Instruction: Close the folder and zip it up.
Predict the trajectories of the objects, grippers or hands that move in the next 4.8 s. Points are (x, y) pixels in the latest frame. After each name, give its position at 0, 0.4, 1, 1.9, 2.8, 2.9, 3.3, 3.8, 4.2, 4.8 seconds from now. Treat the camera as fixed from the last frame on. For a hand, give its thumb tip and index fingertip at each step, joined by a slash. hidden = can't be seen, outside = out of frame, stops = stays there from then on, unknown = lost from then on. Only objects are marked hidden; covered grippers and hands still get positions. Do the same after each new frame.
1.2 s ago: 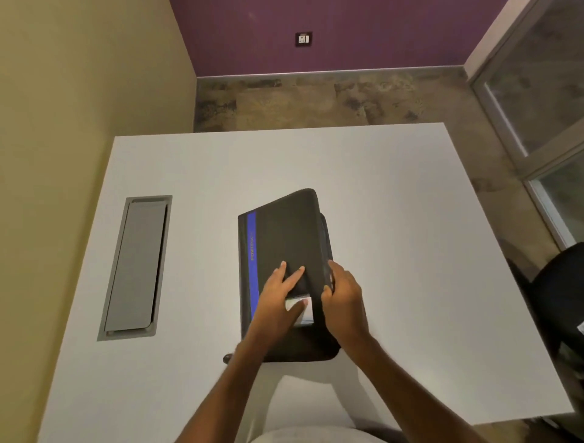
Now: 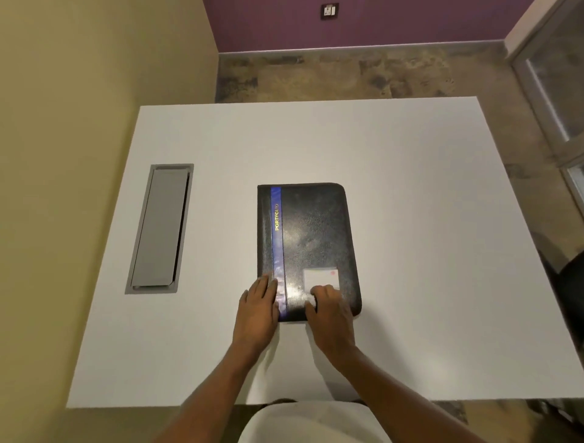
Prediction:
left hand: (273, 305)/(274, 281) (256, 331)/(257, 323) (252, 331)/(255, 344) (249, 329)/(253, 338) (340, 320)/(356, 294) (341, 320)/(358, 294) (346, 315)/(362, 288) (351, 301)/(361, 289) (351, 307)/(361, 297) (335, 217)/(332, 201)
right hand: (311, 305)/(311, 300) (271, 339)/(273, 324) (270, 334)/(274, 339) (349, 326)/(350, 334) (358, 320)/(359, 321) (360, 318)/(360, 316) (370, 294)/(370, 294) (360, 239)/(362, 239) (352, 202)/(355, 202) (347, 183)/(346, 182)

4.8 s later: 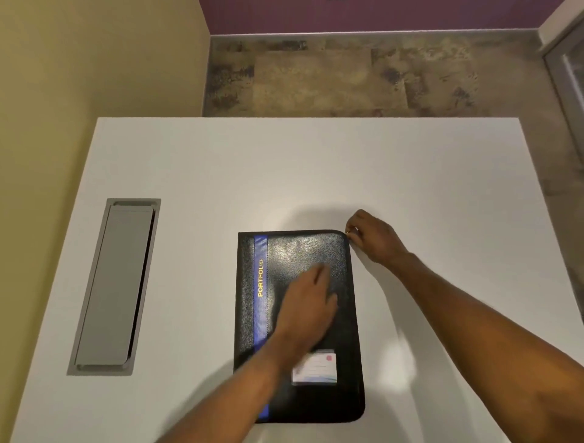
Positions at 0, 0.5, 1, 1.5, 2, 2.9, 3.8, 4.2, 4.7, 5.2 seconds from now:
black zip portfolio folder with blue stripe: (298, 321) (298, 321) (296, 319) (297, 317) (296, 316) (297, 322) (296, 330) (283, 310) (236, 246) (236, 242)
left hand: (334, 295)/(331, 269) (299, 236)/(296, 234) (299, 238)/(296, 231) (307, 245)/(305, 228) (316, 244)/(306, 230) (286, 270)/(280, 247) (258, 333)/(242, 316) (245, 314)/(235, 301) (201, 250)/(191, 239) (199, 243)/(191, 238)
right hand: (352, 236)/(350, 234) (351, 232)/(349, 232) (324, 222)/(324, 221) (288, 220)/(287, 221) (257, 223)/(258, 221) (272, 227)/(270, 213) (327, 345)/(349, 330) (318, 324)/(340, 308) (265, 254)/(291, 239) (265, 255)/(286, 237)

